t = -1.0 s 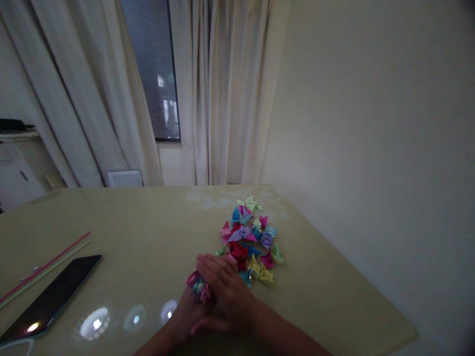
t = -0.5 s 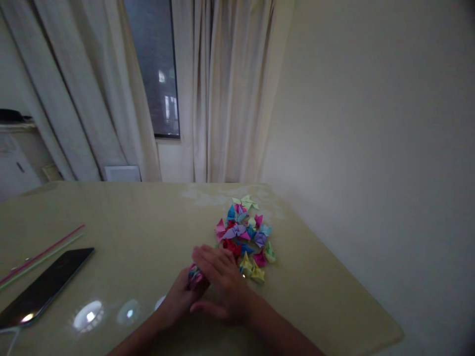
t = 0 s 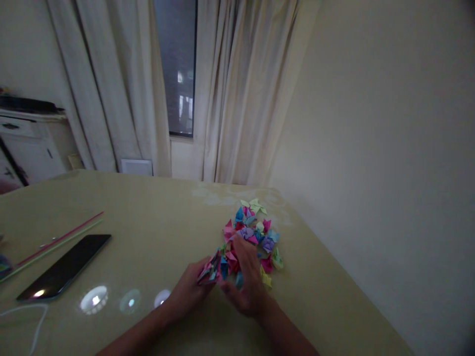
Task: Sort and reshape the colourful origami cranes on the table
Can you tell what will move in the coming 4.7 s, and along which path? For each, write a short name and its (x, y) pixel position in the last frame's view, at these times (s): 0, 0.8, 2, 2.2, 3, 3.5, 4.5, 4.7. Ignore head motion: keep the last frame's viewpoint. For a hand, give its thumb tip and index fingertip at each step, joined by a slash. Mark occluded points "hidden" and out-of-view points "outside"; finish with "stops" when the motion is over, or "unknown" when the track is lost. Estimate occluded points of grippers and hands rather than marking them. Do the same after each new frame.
bunch of folded paper planes: (213, 269) (211, 297) (240, 202) (250, 184) (251, 199) (260, 177) hidden hidden
right hand: (217, 291)/(227, 242) (195, 307)/(199, 282) (297, 225)/(284, 231) stops

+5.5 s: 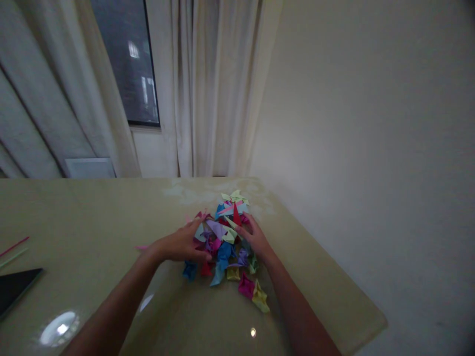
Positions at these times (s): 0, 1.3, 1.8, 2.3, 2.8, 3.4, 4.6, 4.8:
pile of colourful origami: (220, 243) (217, 255) (213, 249) (188, 256) (171, 259) (168, 263) (176, 263) (176, 262)
left hand: (206, 258)/(206, 216) (220, 320)/(221, 273) (227, 300)/(236, 277) (207, 276)/(200, 242) (180, 265)/(179, 236) (183, 269)/(164, 240) (148, 255)/(133, 229) (192, 292)/(183, 244)
right hand: (236, 227)/(240, 213) (239, 192)/(240, 194) (223, 204)/(224, 206) (206, 219)/(196, 238) (171, 236)/(169, 246) (171, 237)/(171, 238) (203, 231)/(204, 211) (187, 267)/(188, 244)

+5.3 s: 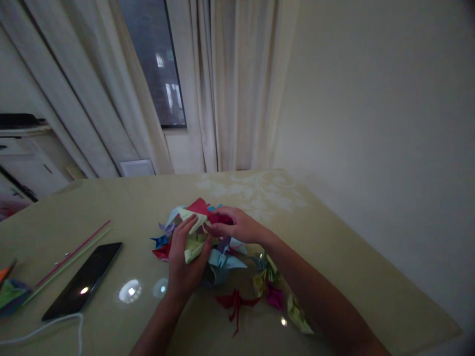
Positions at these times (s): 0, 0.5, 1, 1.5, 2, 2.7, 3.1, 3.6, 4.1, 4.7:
pile of colourful origami: (202, 235) (203, 248) (207, 253) (203, 231) (197, 235) (204, 237) (197, 234) (190, 244) (201, 251) (200, 228)
pale green paper pinwheel: hidden hidden hidden hidden hidden hidden hidden hidden (225, 239) (215, 197)
left hand: (210, 238)/(200, 219) (187, 235)/(185, 222) (185, 234)/(175, 223) (215, 248)/(201, 220) unknown
right hand: (208, 229)/(203, 220) (266, 296)/(261, 236) (252, 291)/(247, 242) (205, 238)/(206, 220) (197, 222)/(200, 213) (202, 214)/(205, 205) (183, 230)/(184, 218) (203, 212)/(202, 187) (229, 256)/(234, 227) (207, 217)/(211, 204)

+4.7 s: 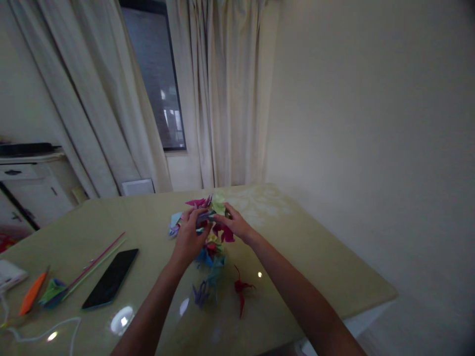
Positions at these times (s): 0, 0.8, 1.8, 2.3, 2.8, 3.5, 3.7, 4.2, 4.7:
pile of colourful origami: (207, 227) (204, 238) (188, 236) stops
pale green paper pinwheel: (217, 205) (238, 232) (243, 237) (234, 246) (233, 246) (258, 225) (255, 216) (251, 208) (254, 208)
left hand: (210, 224)/(207, 212) (243, 274)/(248, 274) (235, 255)/(228, 241) (229, 246)/(229, 245) (230, 247)/(227, 251) (220, 260)/(226, 256) (210, 254)/(217, 251) (232, 262)/(234, 260) (212, 252)/(218, 248)
right hand: (213, 217)/(214, 210) (247, 226)/(245, 223) (248, 231)/(249, 222) (239, 246)/(236, 234) (234, 241)/(232, 238) (254, 234)/(252, 224) (247, 225)/(250, 217) (249, 207)/(248, 206) (234, 255)/(233, 243)

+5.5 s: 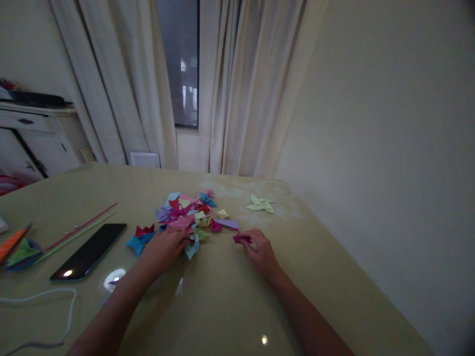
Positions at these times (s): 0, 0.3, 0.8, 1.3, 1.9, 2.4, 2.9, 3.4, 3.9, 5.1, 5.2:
magenta paper crane: (241, 238) (243, 235) (243, 237) (240, 237) (272, 222) (275, 222) (279, 224) stops
red paper crane: hidden (192, 229) (214, 238) (224, 256) (231, 258) (260, 220) (252, 225) stops
pale yellow paper crane: (223, 214) (223, 214) (223, 214) (223, 214) (223, 214) (223, 214) (227, 227) (233, 246) (255, 241) (265, 240) (265, 240)
yellow paper crane: hidden hidden hidden hidden hidden hidden hidden hidden (207, 227) (216, 235) (218, 236)
left hand: (186, 240)/(190, 241) (197, 233)/(198, 227) (212, 241)/(212, 222) (222, 256)/(222, 239) (229, 260)/(233, 259) (257, 227)/(261, 220) (219, 218)/(223, 218) (225, 251)/(232, 248) (204, 237)/(212, 229) (213, 239)/(214, 237) (215, 241)/(216, 239)
right hand: (241, 240)/(237, 239) (241, 235)/(239, 233) (240, 238)/(241, 233) (240, 239)/(244, 226) (270, 223)/(268, 215) (274, 224)/(271, 215) (278, 227)/(273, 214) (234, 247)/(231, 237) (250, 238)/(245, 234) (268, 241)/(263, 238) (269, 241)/(264, 238)

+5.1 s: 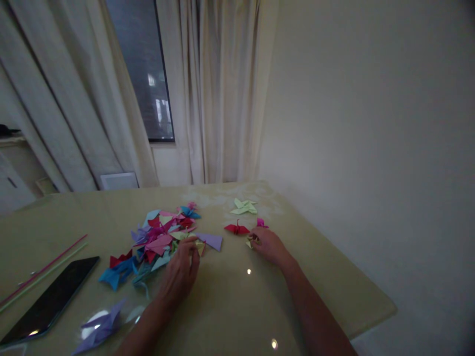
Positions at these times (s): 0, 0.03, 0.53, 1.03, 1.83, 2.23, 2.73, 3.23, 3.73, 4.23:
yellow paper crane: (199, 246) (201, 247) (221, 258) (236, 239) (241, 240) stops
magenta paper crane: (199, 241) (199, 241) (199, 241) (201, 249) (224, 260) (239, 252) (246, 256) stops
pale green paper crane: (180, 235) (180, 235) (180, 235) (180, 235) (180, 235) (180, 235) (188, 235) (219, 243) (247, 223) (248, 222)
lilac paper plane: (212, 241) (212, 241) (212, 241) (212, 241) (212, 241) (212, 241) (212, 241) (212, 241) (213, 240) (210, 280)
left hand: (196, 251)/(198, 249) (199, 253)/(200, 250) (219, 261)/(217, 250) (201, 255)/(204, 244) (209, 256)/(215, 255) unknown
right hand: (253, 242)/(249, 240) (254, 241)/(249, 240) (222, 269)/(221, 255) (236, 239)/(235, 239) (225, 257)/(224, 260) (238, 246)/(237, 243) (246, 231)/(242, 232) (228, 247)/(228, 235) (252, 222)/(251, 224) (255, 222)/(254, 219)

